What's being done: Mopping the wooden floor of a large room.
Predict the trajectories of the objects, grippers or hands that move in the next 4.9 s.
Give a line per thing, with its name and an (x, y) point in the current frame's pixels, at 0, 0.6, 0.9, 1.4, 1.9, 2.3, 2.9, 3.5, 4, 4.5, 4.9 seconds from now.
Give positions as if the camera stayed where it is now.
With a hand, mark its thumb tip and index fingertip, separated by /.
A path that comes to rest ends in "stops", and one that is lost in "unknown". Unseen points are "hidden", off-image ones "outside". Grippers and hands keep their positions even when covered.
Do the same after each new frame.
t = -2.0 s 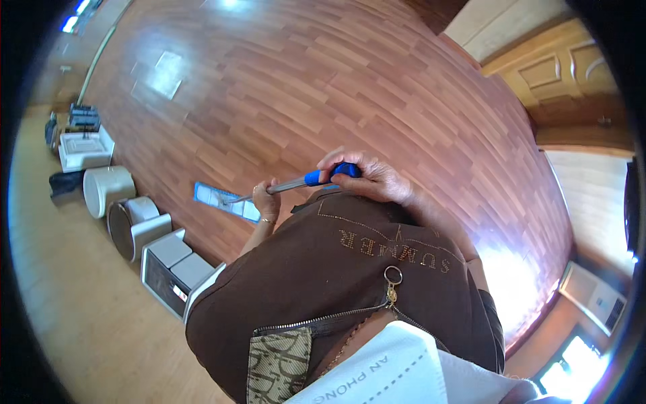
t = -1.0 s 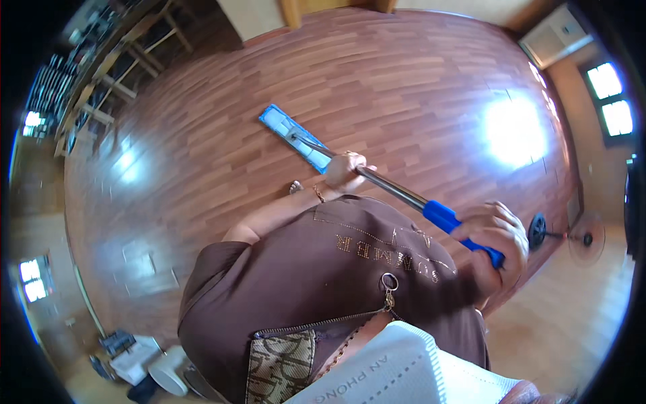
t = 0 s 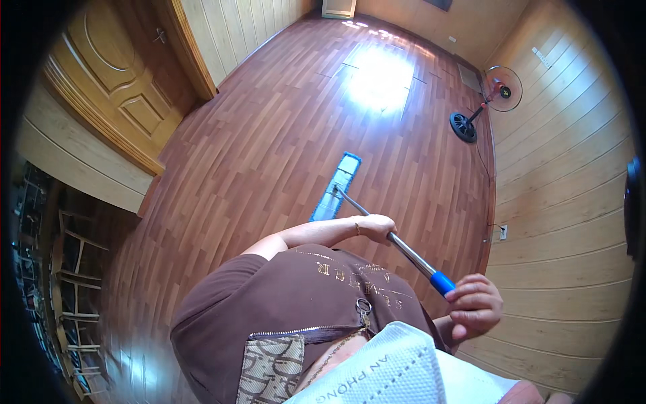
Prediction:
blue flat mop with metal handle: (361, 210) (243, 196) (195, 237) (189, 326) (198, 313) (177, 289) (159, 242) (156, 252) (188, 231) (274, 187) (359, 209)
left hand: (388, 247)/(384, 240) (285, 203)/(285, 202) (234, 228)/(231, 235) (216, 299)/(215, 310) (225, 304)/(223, 310) (203, 271)/(201, 283) (191, 238)/(181, 231) (168, 282)/(162, 284) (194, 334)/(178, 333) (239, 285)/(225, 273) (317, 261)/(311, 242)
right hand: (449, 344)/(452, 315) (322, 233)/(322, 215) (258, 234)/(249, 229) (217, 294)/(203, 294) (175, 270)/(183, 268) (174, 280)/(178, 276) (185, 261)/(184, 262) (191, 285)/(164, 264) (203, 267)/(202, 263) (261, 215)/(261, 212) (342, 209)/(348, 210)

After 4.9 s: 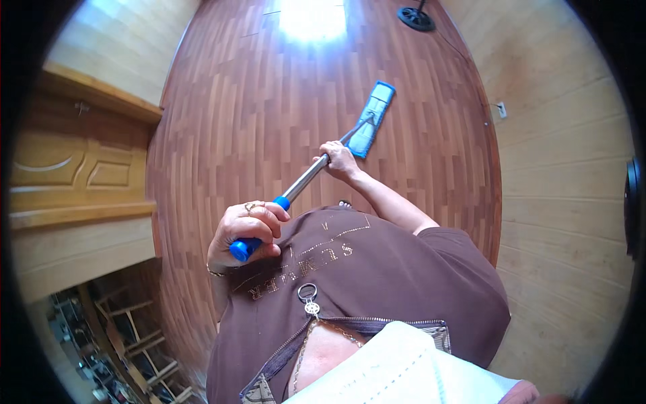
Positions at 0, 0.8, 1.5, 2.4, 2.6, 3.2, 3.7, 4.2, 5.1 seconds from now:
blue flat mop with metal handle: (323, 162) (419, 167) (406, 120) (354, 39) (327, 39) (273, 79) (288, 84) (333, 32) (391, 26)
left hand: (284, 258)/(268, 243) (387, 172)/(388, 163) (369, 90)/(370, 81) (359, 37)/(353, 29) (349, 32)/(341, 25) (354, 37)/(338, 38) (358, 41)/(328, 37) (359, 14)/(342, 8) (389, 14)/(386, 8)
right hand: (315, 161)/(323, 158) (413, 170)/(418, 171) (408, 132)/(413, 138) (346, 60)/(348, 59) (321, 66)/(319, 64) (288, 130)/(280, 133) (291, 131)/(285, 128) (326, 67)/(326, 63) (378, 41)/(384, 42)

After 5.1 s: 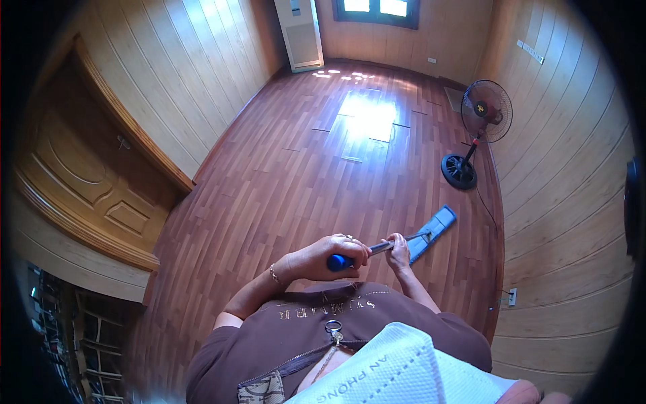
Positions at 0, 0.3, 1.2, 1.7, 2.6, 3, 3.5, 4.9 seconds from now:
blue flat mop with metal handle: (388, 246) (367, 232) (250, 296) (255, 282) (210, 309) (218, 251) (273, 186) (223, 163)
left hand: (357, 277)/(356, 268) (358, 276)/(354, 266) (346, 300)/(329, 287) (276, 282)/(267, 281) (240, 309)/(234, 305) (245, 257)/(244, 256) (298, 202)/(295, 198) (251, 171)/(247, 170)
right hand: (381, 240)/(389, 240) (357, 229)/(364, 227) (308, 276)/(301, 274) (292, 255)/(262, 248) (196, 312)/(205, 314) (209, 252)/(217, 254) (256, 209)/(260, 202) (206, 170)/(206, 164)

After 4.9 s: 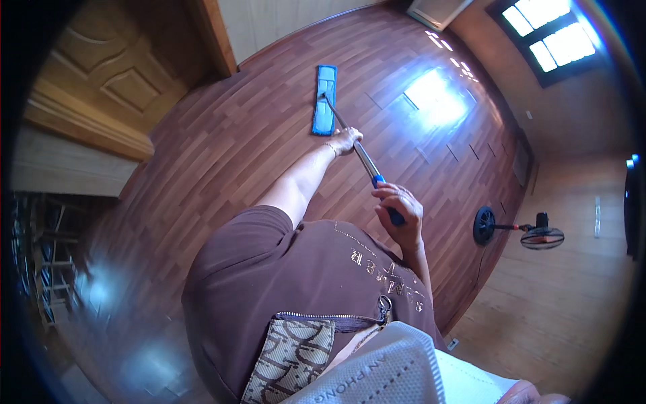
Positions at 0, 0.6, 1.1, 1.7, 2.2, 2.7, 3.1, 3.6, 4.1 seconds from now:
blue flat mop with metal handle: (356, 144) (259, 148) (203, 221) (255, 237) (378, 222) (452, 247) (463, 304) (348, 313) (231, 337)
left hand: (362, 150)/(357, 144) (276, 143)/(264, 146) (214, 210)/(207, 217) (259, 226)/(253, 233) (366, 210)/(361, 211) (429, 237)/(429, 234) (435, 287)/(435, 281) (365, 286)/(362, 283) (242, 299)/(236, 303)
right hand: (377, 208)/(385, 205) (315, 186)/(314, 185) (251, 237)/(251, 231) (336, 251)/(336, 245) (447, 309)/(449, 309) (474, 331)/(484, 322) (497, 396)/(516, 374) outside/(469, 383) (301, 395)/(297, 397)

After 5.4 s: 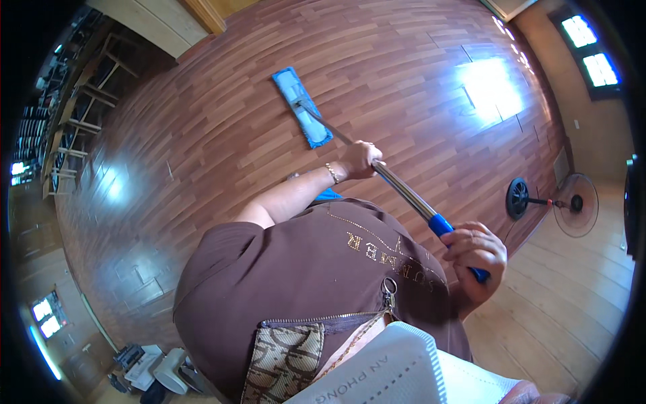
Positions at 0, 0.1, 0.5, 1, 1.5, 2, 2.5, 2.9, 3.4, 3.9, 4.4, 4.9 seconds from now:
blue flat mop with metal handle: (348, 142) (367, 150) (369, 197) (244, 238) (189, 232) (195, 267) (217, 281) (232, 282) (218, 277) (221, 306) (245, 274) (361, 254)
left hand: (384, 165)/(370, 164) (398, 178)/(386, 174) (403, 228)/(401, 224) (310, 237)/(307, 233) (217, 209)/(213, 214) (212, 257)/(211, 263) (234, 250)/(233, 255) (261, 229)/(255, 234) (260, 248)/(254, 222) outside (213, 392)/(185, 398) (274, 352)/(285, 341)
right hand: (456, 268)/(460, 263) (461, 289)/(466, 284) (425, 390)/(448, 367) outside/(350, 385) (205, 281)/(207, 279) (205, 294)/(211, 291) (217, 307)/(222, 304) (270, 398)/(256, 383) (263, 367)/(236, 353) (239, 276)/(237, 262) (258, 245)/(261, 238) (350, 221)/(354, 219)

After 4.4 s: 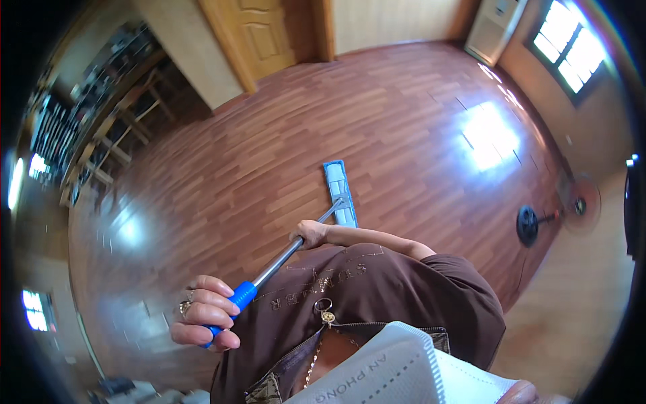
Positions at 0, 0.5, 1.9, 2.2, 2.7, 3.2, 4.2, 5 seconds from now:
blue flat mop with metal handle: (298, 242) (403, 222) (471, 257) (463, 219) (426, 216) (404, 244) (421, 215) (424, 211)
left hand: (247, 347)/(207, 333) (350, 248)/(365, 220) (469, 284)/(472, 279) (468, 262)/(469, 257) (480, 276)/(478, 272) (485, 282)/(479, 271) (414, 279)/(412, 262) (398, 186)/(398, 182)
right hand: (298, 250)/(302, 244) (384, 228)/(386, 225) (454, 250)/(466, 245) (440, 213)/(446, 212) (391, 219)/(391, 214) (364, 255)/(363, 251) (403, 212)/(404, 209) (414, 222)/(418, 225)

